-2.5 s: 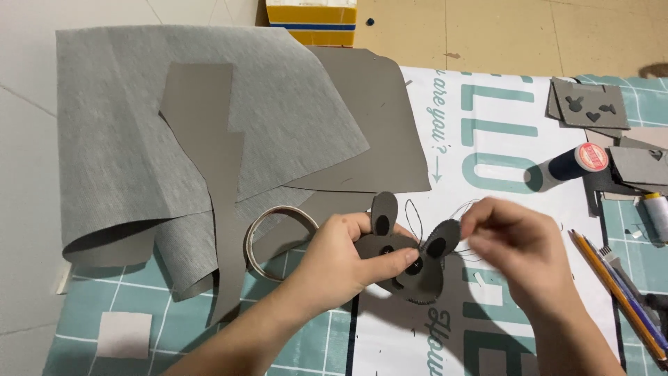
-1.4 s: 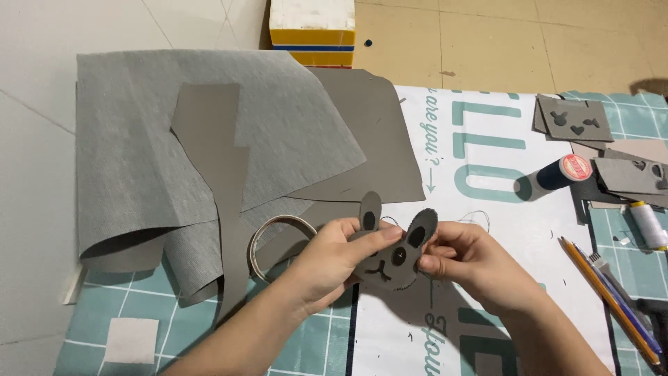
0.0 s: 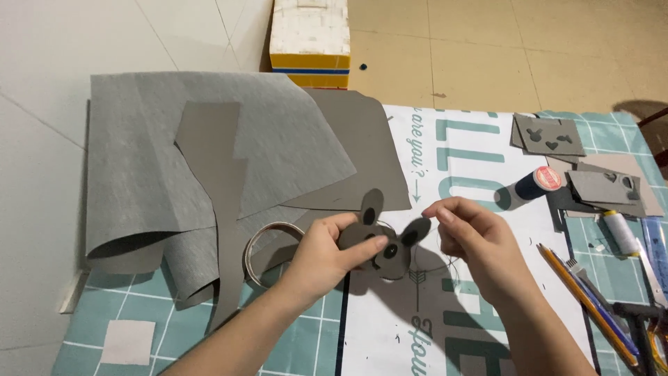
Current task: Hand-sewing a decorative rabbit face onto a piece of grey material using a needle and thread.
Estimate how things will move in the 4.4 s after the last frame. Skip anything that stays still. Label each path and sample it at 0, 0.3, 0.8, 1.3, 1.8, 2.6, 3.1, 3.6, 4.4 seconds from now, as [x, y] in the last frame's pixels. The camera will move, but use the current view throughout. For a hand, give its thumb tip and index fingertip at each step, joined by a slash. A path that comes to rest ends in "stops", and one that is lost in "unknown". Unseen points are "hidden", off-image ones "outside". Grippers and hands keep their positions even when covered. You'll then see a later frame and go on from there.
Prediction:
grey rabbit face cutout: [382, 249] [387, 259] [390, 238] [393, 264] [395, 259] [393, 268] [393, 289] [387, 280] [375, 259]
sewing needle with black thread: [430, 221] [407, 252] [420, 267] [434, 277] [426, 294] [426, 285] [417, 272] [409, 266] [391, 250]
left hand: [391, 244]/[383, 243] [399, 261]/[393, 264] [384, 256]/[394, 260] [397, 272]/[398, 270] [392, 279]/[401, 281] [399, 278]/[401, 278] [399, 272]/[402, 275] [396, 264]/[386, 269] [385, 247]/[372, 256]
right hand: [429, 221]/[418, 218] [409, 250]/[409, 252] [500, 276]/[456, 206] [471, 273]/[452, 274] [462, 281]/[437, 281] [460, 270]/[433, 274] [425, 261]/[424, 271] [415, 264]/[413, 266] [398, 263]/[389, 245]

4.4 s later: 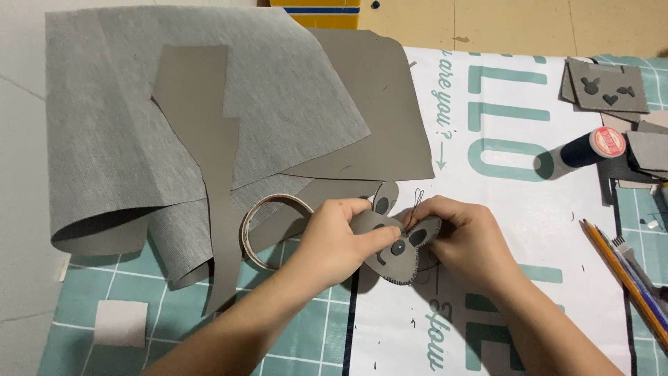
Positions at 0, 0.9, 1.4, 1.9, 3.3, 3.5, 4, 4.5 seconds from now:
grey rabbit face cutout: [390, 245] [398, 246] [404, 260] [400, 242] [407, 280] [406, 275] [406, 279] [404, 259]
sewing needle with black thread: [407, 229] [412, 224] [425, 239] [422, 226] [420, 238] [419, 235] [427, 227] [428, 239]
left hand: [404, 232]/[387, 241] [416, 232]/[396, 241] [418, 243]/[417, 237] [407, 225]/[387, 243] [424, 247]/[380, 268] [426, 245]/[399, 267] [432, 249]/[410, 271] [411, 222]/[393, 242]
right hand: [415, 244]/[406, 224] [419, 246]/[409, 228] [434, 245]/[421, 242] [429, 232]/[432, 218] [429, 231]/[430, 240] [429, 231]/[431, 242] [435, 227]/[430, 240] [440, 250]/[430, 236]

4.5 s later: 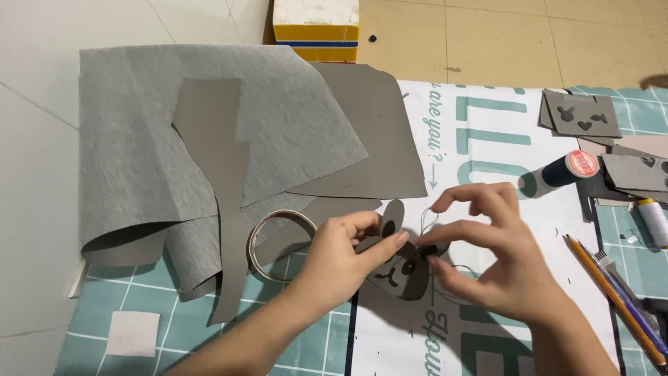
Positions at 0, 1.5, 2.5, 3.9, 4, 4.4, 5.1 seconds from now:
grey rabbit face cutout: [399, 266] [410, 251] [411, 266] [415, 272] [416, 275] [414, 265] [406, 261]
sewing needle with black thread: [420, 249] [508, 237] [419, 254] [414, 256] [414, 253] [416, 243] [414, 236]
left hand: [404, 233]/[389, 252] [412, 259]/[410, 255] [410, 263]/[406, 260] [407, 253]/[403, 254] [406, 249]/[402, 256] [385, 208]/[408, 241] [411, 247]/[418, 220]
right hand: [430, 258]/[421, 245] [552, 196]/[559, 185] [430, 251]/[437, 256] [440, 239]/[446, 250] [440, 240]/[447, 251] [446, 233]/[457, 243] [437, 231]/[447, 239]

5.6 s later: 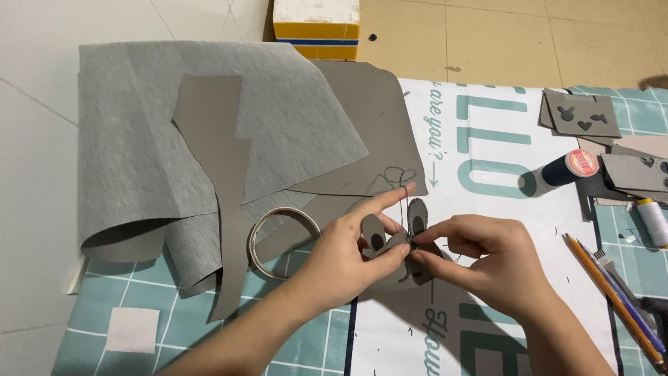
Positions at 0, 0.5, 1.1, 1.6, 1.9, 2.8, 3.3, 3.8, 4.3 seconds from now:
sewing needle with black thread: [410, 245] [435, 275] [423, 246] [440, 282] [448, 313] [415, 311] [405, 258] [410, 268] [412, 281]
left hand: [406, 246]/[411, 186] [394, 243]/[367, 164] [397, 246]/[371, 155] [394, 243]/[368, 165] [401, 249]/[386, 172] [394, 242]/[400, 222] [401, 246]/[416, 210] [403, 247]/[411, 223] [401, 242]/[405, 232]
right hand: [418, 256]/[422, 246] [438, 280]/[452, 288] [428, 253]/[430, 250] [443, 289]/[458, 299] [462, 312]/[458, 307] [420, 331]/[424, 334] [412, 264]/[414, 261] [416, 279]/[423, 287] [417, 291]/[423, 294]

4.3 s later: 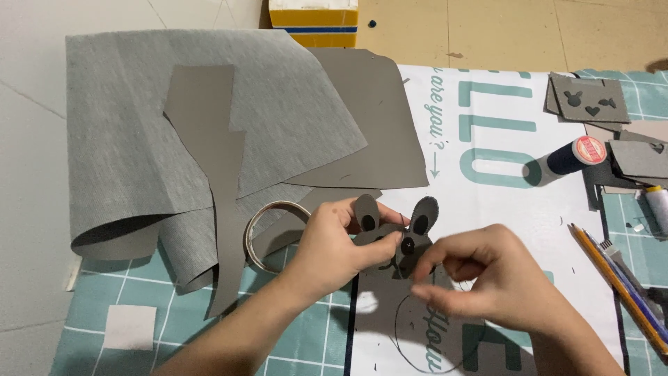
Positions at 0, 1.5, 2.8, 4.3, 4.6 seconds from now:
grey rabbit face cutout: [397, 249] [398, 250] [398, 245] [391, 259] [395, 269]
sewing needle with black thread: [410, 276] [410, 248] [411, 265] [449, 212] [444, 215]
left hand: [399, 237]/[403, 226] [407, 241]/[411, 210] [403, 232]/[405, 222] [397, 245]/[403, 234] [405, 259]/[411, 248]
right hand: [416, 287]/[422, 289] [416, 255]/[420, 258] [413, 286]/[425, 290] [467, 209]/[468, 211] [465, 204]/[466, 207]

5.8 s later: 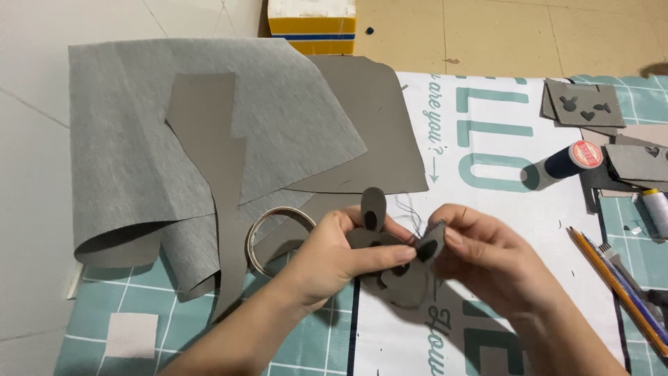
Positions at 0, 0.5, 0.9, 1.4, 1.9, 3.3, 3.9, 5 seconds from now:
grey rabbit face cutout: [394, 266] [391, 257] [393, 261] [381, 252] [397, 265] [388, 234] [375, 266] [404, 255]
sewing needle with black thread: [417, 232] [405, 222] [404, 222] [404, 296] [397, 230] [428, 249] [525, 219] [446, 261]
left hand: [412, 254]/[408, 240] [411, 244]/[409, 234] [414, 250]/[409, 237] [406, 236]/[400, 231] [422, 267]/[411, 254] [394, 209]/[392, 216] [381, 255]/[388, 255] [407, 257]/[418, 255]
right hand: [449, 236]/[436, 238] [457, 220]/[437, 220] [449, 227]/[432, 235] [409, 264]/[424, 267] [434, 233]/[423, 246] [428, 250]/[426, 241] [655, 224]/[650, 219] [476, 242]/[463, 242]

